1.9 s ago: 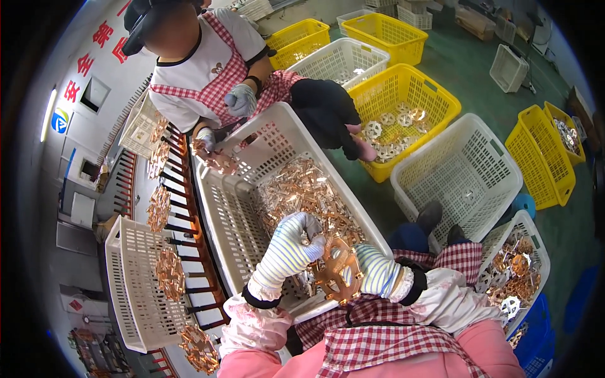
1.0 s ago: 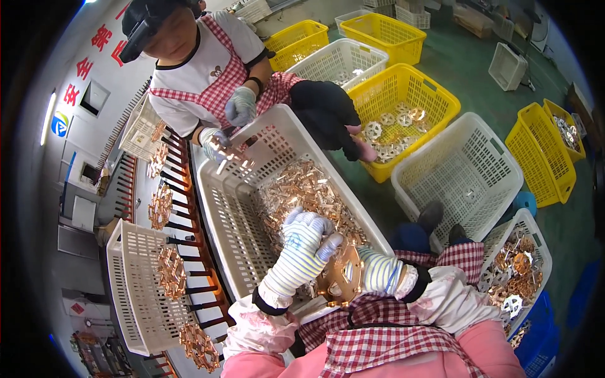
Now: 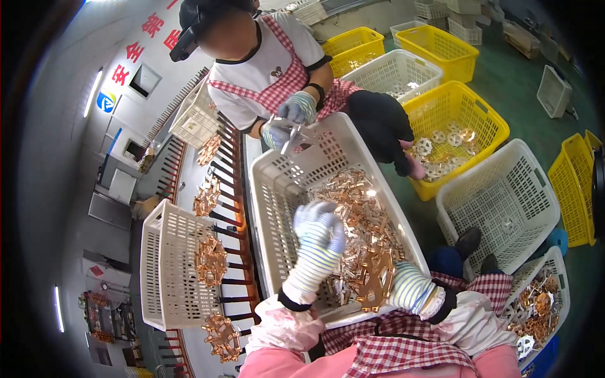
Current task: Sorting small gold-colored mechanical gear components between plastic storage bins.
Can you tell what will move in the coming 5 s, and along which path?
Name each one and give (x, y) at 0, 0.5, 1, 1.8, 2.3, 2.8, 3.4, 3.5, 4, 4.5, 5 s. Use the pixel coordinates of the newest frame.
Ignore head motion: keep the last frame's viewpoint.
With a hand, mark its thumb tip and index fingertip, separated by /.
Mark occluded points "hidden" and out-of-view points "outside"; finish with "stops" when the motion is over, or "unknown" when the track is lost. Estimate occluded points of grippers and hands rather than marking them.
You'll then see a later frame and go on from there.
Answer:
copper-colored slotted disc: (376, 278) (364, 283) (368, 289) (508, 193) (478, 239) stops
copper-colored slotted disc: hidden hidden hidden (190, 173) (190, 173) (190, 173) (202, 219) (201, 223) (181, 204) (324, 248) (298, 256)
left hand: (339, 225)/(341, 220) (373, 248)/(369, 245) (367, 241)/(359, 240) (350, 216)/(343, 224) (364, 250)/(362, 243) (299, 204)/(296, 191) (200, 227)/(212, 216) (203, 232)/(210, 221) (215, 227)/(219, 212) (332, 224)/(348, 225) (314, 220)/(354, 208)
right hand: (374, 290)/(376, 282) (377, 283)/(379, 273) (383, 285)/(383, 279) (488, 205)/(481, 197) (371, 272)/(369, 264) (367, 274)/(369, 267) (367, 275)/(369, 269) (367, 275)/(368, 269) (370, 252)/(369, 223) (389, 242)/(391, 229) (348, 269)/(351, 254)

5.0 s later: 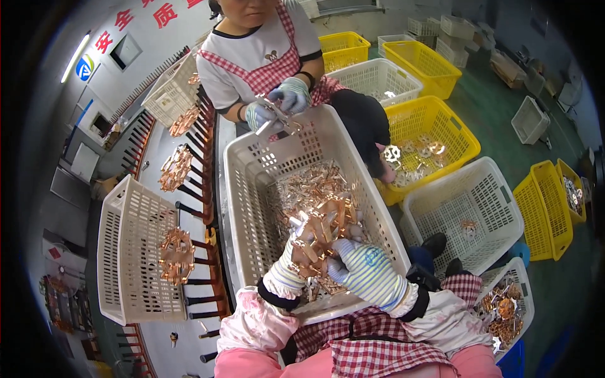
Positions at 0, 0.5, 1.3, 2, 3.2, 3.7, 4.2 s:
copper-colored slotted disc: (321, 236) (334, 239) (341, 242) (330, 238) (331, 256) (309, 227) (317, 225)
left hand: (299, 209)/(341, 199) (277, 236)/(314, 222) (305, 222)/(318, 206) (292, 221)/(315, 198) (349, 262)/(347, 239) (283, 220)/(311, 199) (346, 240)/(341, 213)
right hand: (330, 263)/(333, 248) (332, 273)/(332, 259) (352, 258)/(360, 254) (349, 265)/(360, 265) (360, 253)/(376, 255) (357, 282)/(367, 273) (376, 194)/(360, 207)

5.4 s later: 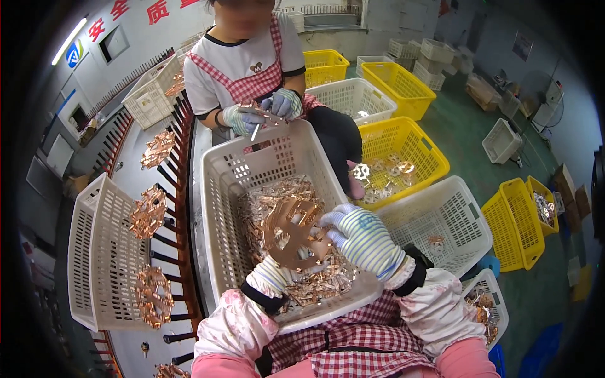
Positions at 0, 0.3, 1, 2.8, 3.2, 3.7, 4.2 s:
copper-colored slotted disc: (297, 232) (302, 225) (277, 240) (304, 245) (294, 245) (299, 248) (283, 240)
left hand: (320, 251)/(320, 224) (288, 216)/(311, 205) (274, 224)/(283, 202) (309, 259)/(314, 254) (312, 258)/(308, 232) (314, 263)/(313, 247) (288, 238)/(298, 224)
right hand: (331, 233)/(327, 218) (308, 262)/(310, 258) (311, 291)/(314, 279) (314, 276)/(319, 266) (321, 246)/(333, 241) (324, 265)/(334, 268) (327, 290)/(339, 277)

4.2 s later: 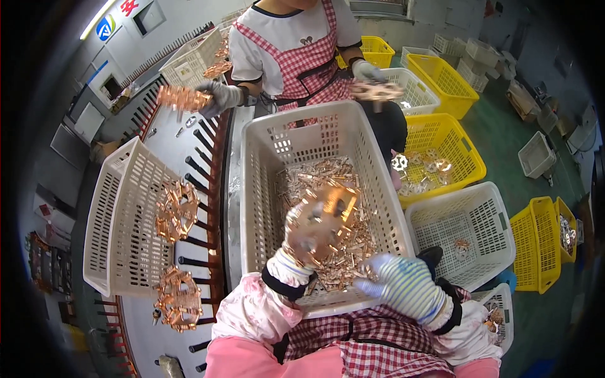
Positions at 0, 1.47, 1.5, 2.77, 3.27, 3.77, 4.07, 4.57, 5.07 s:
copper-colored slotted disc: (322, 224) (400, 237) (408, 235) (470, 256) stops
copper-colored slotted disc: hidden (207, 86) (207, 86) (207, 86) (187, 132) (395, 247) (385, 246) (371, 257) (369, 256)
left hand: (329, 223)/(341, 210) (363, 221)/(377, 196) (355, 217)/(373, 190) (200, 135)/(213, 135) (191, 141)/(200, 139) (361, 234)/(359, 230) (351, 228)/(351, 213) (345, 239)/(338, 232) (348, 235)/(347, 225)
right hand: (359, 282)/(373, 270) (409, 240)/(398, 225) (425, 234)/(413, 220) (343, 274)/(340, 265) (346, 269)/(343, 257) (387, 239)/(366, 225) (376, 251)/(368, 235) (352, 262)/(348, 247) (353, 269)/(354, 254)

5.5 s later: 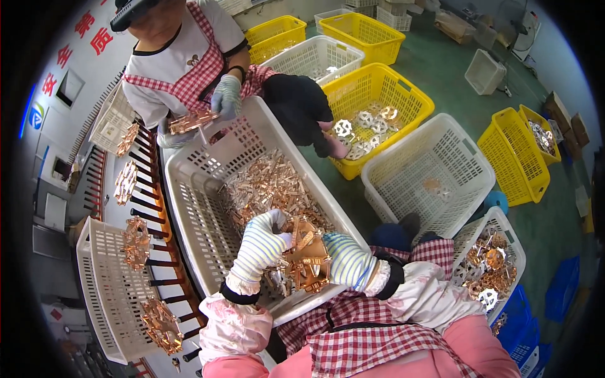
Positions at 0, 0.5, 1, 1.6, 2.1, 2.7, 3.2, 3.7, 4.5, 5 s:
copper-colored slotted disc: (306, 254) (306, 250) (304, 250) (306, 250) (305, 261) (305, 259) (307, 270) (312, 257) (315, 249) (309, 258)
left hand: (290, 236)/(284, 232) (263, 223)/(259, 213) (284, 229)/(285, 216) (279, 223)/(275, 219) (294, 228)/(285, 225) (299, 228)/(299, 219) (306, 252)/(315, 230) (289, 234)/(288, 231) (284, 236)/(284, 223) (300, 231)/(299, 216)
right hand: (315, 265)/(315, 245) (316, 267)/(318, 262) (314, 268)/(315, 246) (317, 271)/(316, 256) (314, 268)/(319, 254) (319, 268)/(330, 267) (314, 282)/(304, 265) (314, 254)/(302, 250) (310, 258)/(308, 250) (322, 265)/(323, 258)

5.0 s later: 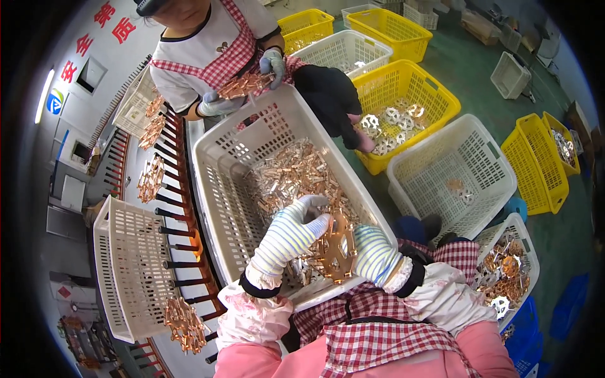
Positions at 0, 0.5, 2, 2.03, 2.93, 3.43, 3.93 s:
copper-colored slotted disc: (333, 246) (336, 238) (459, 140) (453, 145) (419, 208) stops
copper-colored slotted disc: hidden hidden (144, 147) (144, 147) (144, 147) (138, 190) (337, 229)
left hand: (326, 217)/(326, 202) (309, 211)/(304, 209) (230, 180)/(232, 171) (214, 181)/(219, 171) (159, 197)/(169, 189) (162, 187)/(165, 187) (307, 205)/(305, 180)
right hand: (345, 254)/(345, 247) (344, 261)/(344, 253) (398, 169)/(392, 150) (394, 168)/(386, 152) (331, 253)/(328, 241) (328, 247)/(322, 228) (350, 215)/(338, 212)

